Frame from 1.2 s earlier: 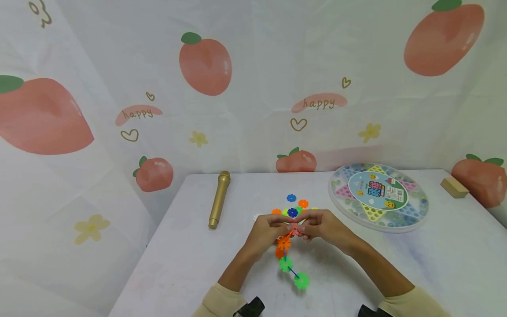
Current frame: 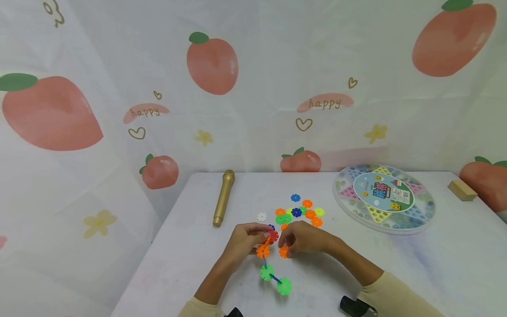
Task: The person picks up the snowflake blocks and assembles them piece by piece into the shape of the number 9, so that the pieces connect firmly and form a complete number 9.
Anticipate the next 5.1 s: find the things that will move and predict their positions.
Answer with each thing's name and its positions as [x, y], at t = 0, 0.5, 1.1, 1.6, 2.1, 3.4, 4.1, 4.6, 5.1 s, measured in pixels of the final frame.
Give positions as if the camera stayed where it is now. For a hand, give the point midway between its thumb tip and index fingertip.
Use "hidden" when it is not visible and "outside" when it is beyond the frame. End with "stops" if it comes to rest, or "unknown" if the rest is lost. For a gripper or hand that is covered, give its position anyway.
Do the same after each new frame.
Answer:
snowflake block chain: [265, 261] [270, 258] [289, 246] [295, 247] [294, 247] [299, 249] [288, 252] [282, 248] [280, 247]
orange snowflake block: [284, 252] [293, 245] [307, 220] [308, 217] [307, 218] [305, 221] [302, 222] [292, 217] [290, 218]
left hand: [268, 233] [275, 230] [293, 219] [296, 219] [295, 218] [297, 221] [301, 224] [292, 220] [289, 220]
right hand: [281, 255] [290, 249] [307, 223] [308, 222] [307, 223] [306, 223] [302, 225] [308, 217] [309, 223]

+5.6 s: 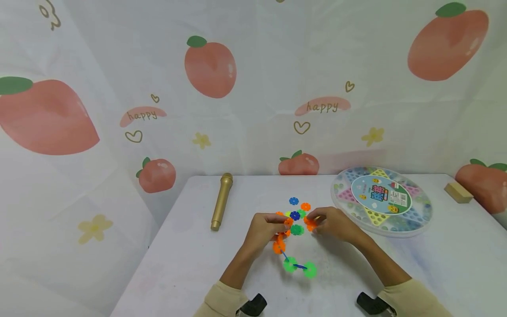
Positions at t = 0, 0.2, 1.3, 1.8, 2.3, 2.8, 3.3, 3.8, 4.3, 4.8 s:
orange snowflake block: [288, 222] [289, 223] [292, 223] [294, 225] stops
orange snowflake block: [311, 225] [311, 227] [309, 237] [307, 236] [324, 250] [323, 250] [315, 230] [306, 226] stops
left hand: [289, 224] [289, 224] [291, 226] [292, 227] [292, 227] [293, 228] stops
right hand: [308, 229] [307, 229] [307, 240] [310, 239] [313, 240] [321, 253] [313, 232] [307, 225] stops

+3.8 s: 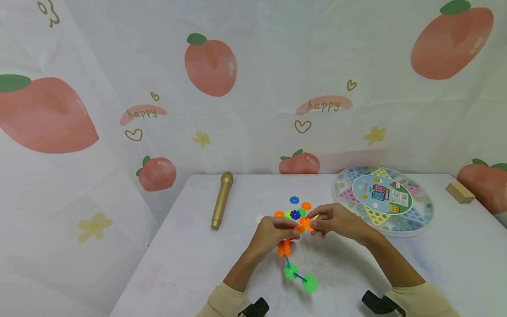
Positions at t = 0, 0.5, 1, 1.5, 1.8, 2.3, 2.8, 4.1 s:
orange snowflake block: [307, 225] [306, 225] [304, 224] [306, 220] [302, 224] [302, 220] [302, 224] [291, 223]
left hand: [298, 231] [298, 231] [297, 229] [295, 226] [297, 228] [298, 226] [298, 221] [286, 220]
right hand: [308, 224] [306, 224] [306, 221] [306, 217] [303, 221] [303, 218] [303, 221] [295, 229]

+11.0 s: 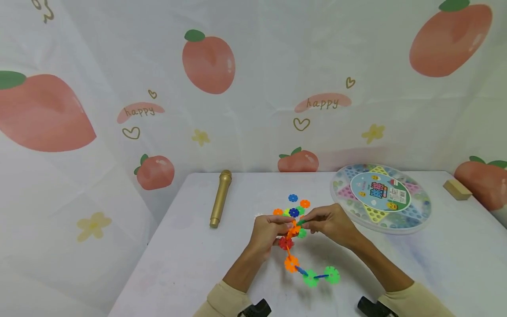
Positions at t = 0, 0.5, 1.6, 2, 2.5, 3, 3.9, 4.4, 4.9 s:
orange snowflake block: [295, 229] [296, 228] [283, 230] hidden hidden hidden hidden hidden hidden
dark green snowflake block: [301, 222] [299, 221] [290, 222] [293, 223] stops
light green snowflake block: [302, 233] [302, 233] [301, 234] [306, 240] [308, 234] [305, 223] [303, 223] stops
right hand: [301, 226] [301, 224] [298, 237] [302, 243] [308, 235] [304, 221] stops

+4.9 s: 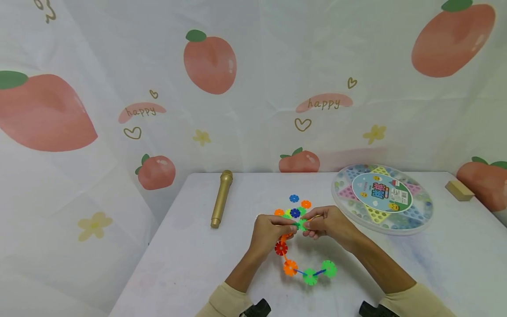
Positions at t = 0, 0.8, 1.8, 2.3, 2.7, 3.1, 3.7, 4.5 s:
orange snowflake block: hidden hidden [291, 237] [288, 241] [281, 241] stops
dark green snowflake block: [296, 225] [297, 226] [295, 230] [295, 232] [287, 232] stops

